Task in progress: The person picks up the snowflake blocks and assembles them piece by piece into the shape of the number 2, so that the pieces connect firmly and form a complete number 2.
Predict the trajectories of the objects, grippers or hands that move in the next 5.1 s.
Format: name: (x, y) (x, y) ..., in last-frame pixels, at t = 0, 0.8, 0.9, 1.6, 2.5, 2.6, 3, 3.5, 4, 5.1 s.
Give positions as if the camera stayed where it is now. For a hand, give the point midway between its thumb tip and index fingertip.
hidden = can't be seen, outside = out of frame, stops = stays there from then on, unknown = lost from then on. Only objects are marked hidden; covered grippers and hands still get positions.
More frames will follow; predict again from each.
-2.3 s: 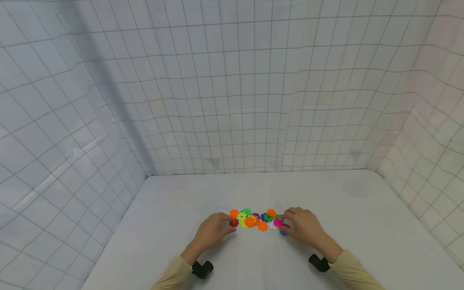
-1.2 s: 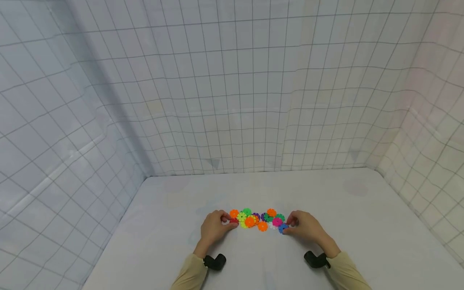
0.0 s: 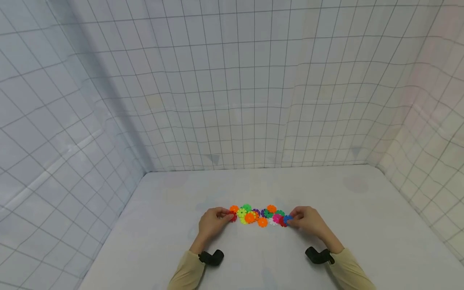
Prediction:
red snowflake block: (233, 217) (241, 205) (243, 203) (250, 191) (253, 198) (254, 200) (254, 201) (248, 196) (253, 198) (253, 201)
blue snowflake block: (287, 219) (278, 205) (276, 204) (262, 194) (263, 198) (263, 200) (262, 203) (270, 194) (265, 198) (263, 199)
left hand: (224, 215) (232, 204) (234, 203) (242, 191) (243, 199) (243, 200) (243, 202) (237, 197) (243, 199) (243, 202)
right hand: (281, 221) (272, 205) (270, 204) (259, 196) (258, 203) (258, 205) (259, 206) (265, 194) (260, 197) (259, 204)

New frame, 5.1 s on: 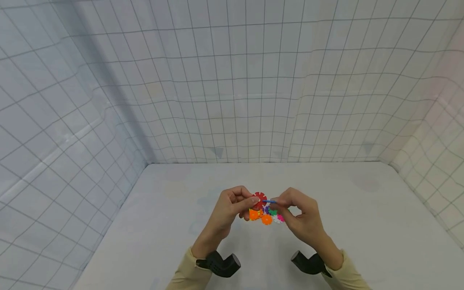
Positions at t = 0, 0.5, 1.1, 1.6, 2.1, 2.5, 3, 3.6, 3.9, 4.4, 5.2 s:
red snowflake block: (259, 201) (259, 200) (260, 198) (260, 203) (250, 195) (256, 195) (259, 198) (256, 192) (257, 193) (256, 195) (258, 198)
blue snowflake block: (270, 201) (272, 200) (271, 200) (268, 202) (283, 192) (270, 199) (271, 196) (267, 196) (266, 195) (267, 196) (267, 199)
left hand: (248, 201) (248, 200) (249, 200) (251, 200) (240, 193) (245, 192) (248, 198) (247, 194) (248, 195) (247, 201) (249, 205)
right hand: (265, 206) (266, 203) (267, 204) (266, 205) (278, 196) (266, 204) (268, 201) (264, 200) stops

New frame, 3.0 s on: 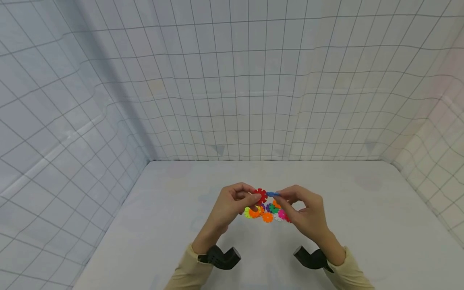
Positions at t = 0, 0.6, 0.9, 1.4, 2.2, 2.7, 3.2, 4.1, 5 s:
red snowflake block: (260, 196) (257, 191) (258, 191) (257, 193) (259, 196) (258, 199) (259, 200) (247, 192) (249, 192)
blue snowflake block: (272, 194) (268, 194) (267, 193) (268, 194) (268, 197) (267, 198) (268, 198) (257, 187) (258, 188)
red snowflake block: hidden hidden hidden hidden hidden hidden hidden (289, 216) (277, 192)
left hand: (249, 196) (248, 192) (249, 193) (248, 199) (250, 203) (251, 199) (250, 199) (240, 188) (243, 188)
right hand: (269, 199) (265, 198) (263, 199) (263, 200) (264, 201) (263, 202) (264, 202) (282, 217) (271, 191)

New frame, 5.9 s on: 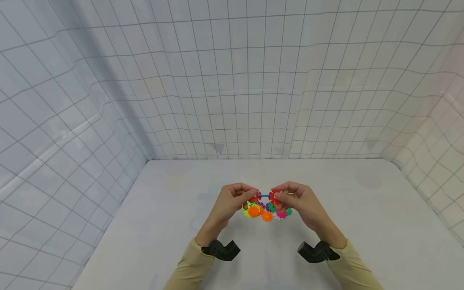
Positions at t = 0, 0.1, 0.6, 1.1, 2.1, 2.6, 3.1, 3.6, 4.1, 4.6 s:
red snowflake block: (256, 197) (256, 197) (258, 198) (259, 198) hidden hidden hidden (245, 188) (244, 194) (246, 193)
blue snowflake block: (265, 196) (265, 196) (266, 197) (266, 196) (255, 192) (251, 189) (251, 189) (254, 183) stops
red snowflake block: (275, 197) (275, 198) (275, 198) (274, 196) (263, 190) (259, 187) (259, 187) (264, 180) stops
pink snowflake block: (281, 213) (281, 213) (281, 213) (281, 213) (281, 213) (284, 207) (275, 184) (281, 176) (281, 179) (280, 183)
left hand: (249, 192) (249, 193) (252, 194) (254, 191) (244, 192) (242, 190) (243, 190) (245, 182) (245, 187) (245, 187)
right hand: (267, 195) (267, 195) (266, 194) (267, 193) (273, 209) (275, 210) (268, 186) (275, 180) (278, 184) (276, 189)

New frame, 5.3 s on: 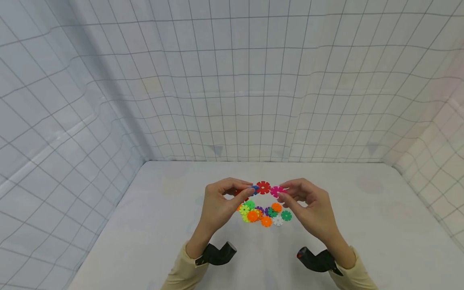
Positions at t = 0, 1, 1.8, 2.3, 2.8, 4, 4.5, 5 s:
red snowflake block: (241, 194) (249, 201) (239, 194) (237, 194) (236, 194) (236, 193) (238, 194) (240, 195)
blue snowflake block: (254, 190) (257, 192) (252, 190) (246, 189) (243, 188) (241, 188) (244, 190) (248, 190)
red snowflake block: (263, 188) (266, 191) (260, 190) (254, 185) (252, 183) (249, 181) (252, 183) (256, 187)
pink snowflake block: (277, 192) (275, 194) (269, 191) (264, 188) (262, 185) (259, 182) (262, 186) (266, 192)
green snowflake block: (286, 215) (286, 215) (286, 215) (286, 215) (286, 214) (281, 195) (280, 199) (278, 199)
left hand: (245, 191) (246, 196) (245, 194) (238, 188) (235, 187) (234, 185) (237, 187) (240, 190)
right hand: (273, 193) (269, 202) (264, 198) (272, 199) (277, 215) (276, 194) (277, 197) (274, 197)

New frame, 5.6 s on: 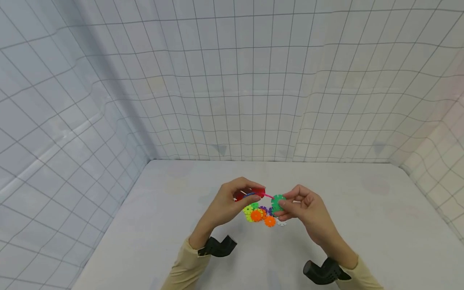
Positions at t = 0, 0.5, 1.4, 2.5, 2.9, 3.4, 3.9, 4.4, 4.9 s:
red snowflake block: (239, 196) (240, 197) (242, 200) (253, 183) (260, 174) (264, 174) (264, 177) (261, 174) (263, 170)
blue snowflake block: (250, 194) (248, 196) (245, 199) (263, 182) (270, 174) (275, 173) (276, 176) (272, 174) (274, 170)
red snowflake block: (259, 192) (258, 194) (256, 197) (273, 182) (280, 175) (285, 174) (284, 178) (281, 176) (284, 172)
pink snowflake block: (268, 196) (263, 202) (265, 205) (281, 190) (287, 184) (293, 182) (293, 184) (288, 183) (291, 180)
green snowflake block: (278, 203) (273, 208) (272, 212) (288, 197) (293, 193) (301, 192) (303, 193) (297, 193) (297, 191)
orange snowflake block: (240, 206) (240, 206) (240, 206) (240, 206) (240, 206) (240, 205) (240, 203) (242, 205) (249, 197)
left hand: (254, 195) (256, 205) (259, 202) (241, 181) (233, 181) (235, 201) (237, 204) (233, 206) (240, 198)
right hand: (275, 202) (270, 207) (266, 212) (282, 197) (287, 192) (296, 190) (298, 189) (291, 191) (290, 189)

